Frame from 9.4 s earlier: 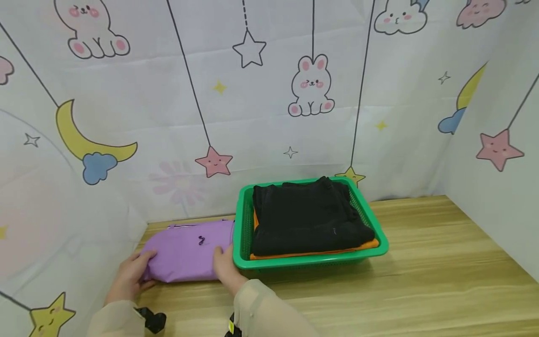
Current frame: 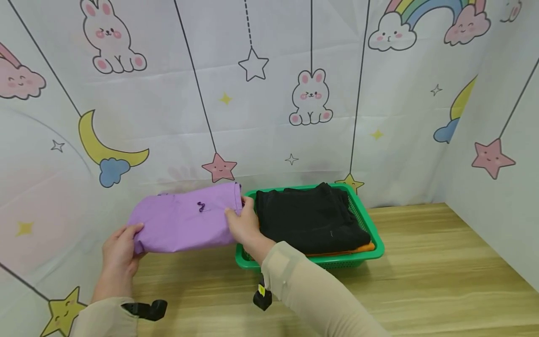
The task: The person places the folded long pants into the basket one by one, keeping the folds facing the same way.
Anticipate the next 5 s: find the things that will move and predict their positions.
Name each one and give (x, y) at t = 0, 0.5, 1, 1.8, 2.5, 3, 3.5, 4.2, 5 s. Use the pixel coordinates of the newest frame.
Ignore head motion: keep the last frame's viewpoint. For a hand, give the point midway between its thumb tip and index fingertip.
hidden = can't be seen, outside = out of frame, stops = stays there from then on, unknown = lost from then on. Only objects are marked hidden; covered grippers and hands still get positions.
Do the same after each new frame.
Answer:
folded purple pants: (183, 219) (186, 217) (189, 216) (195, 212) (201, 207) (205, 204) (210, 202) (218, 201) (225, 200)
left hand: (143, 219) (145, 216) (149, 214) (156, 210) unknown
right hand: (231, 200) (234, 198) (238, 196) (243, 193) unknown

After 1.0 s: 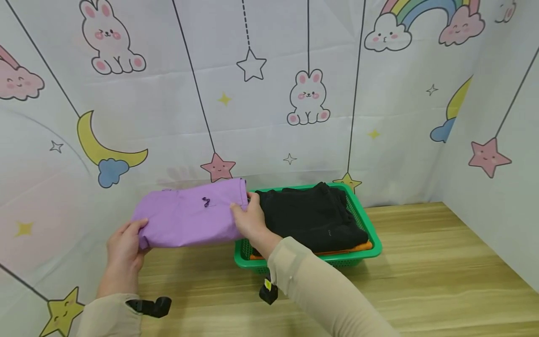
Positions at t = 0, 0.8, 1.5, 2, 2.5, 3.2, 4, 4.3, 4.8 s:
folded purple pants: (188, 215) (193, 212) (199, 207) (203, 203) (208, 201) (216, 200) (223, 199) (224, 199) (231, 198)

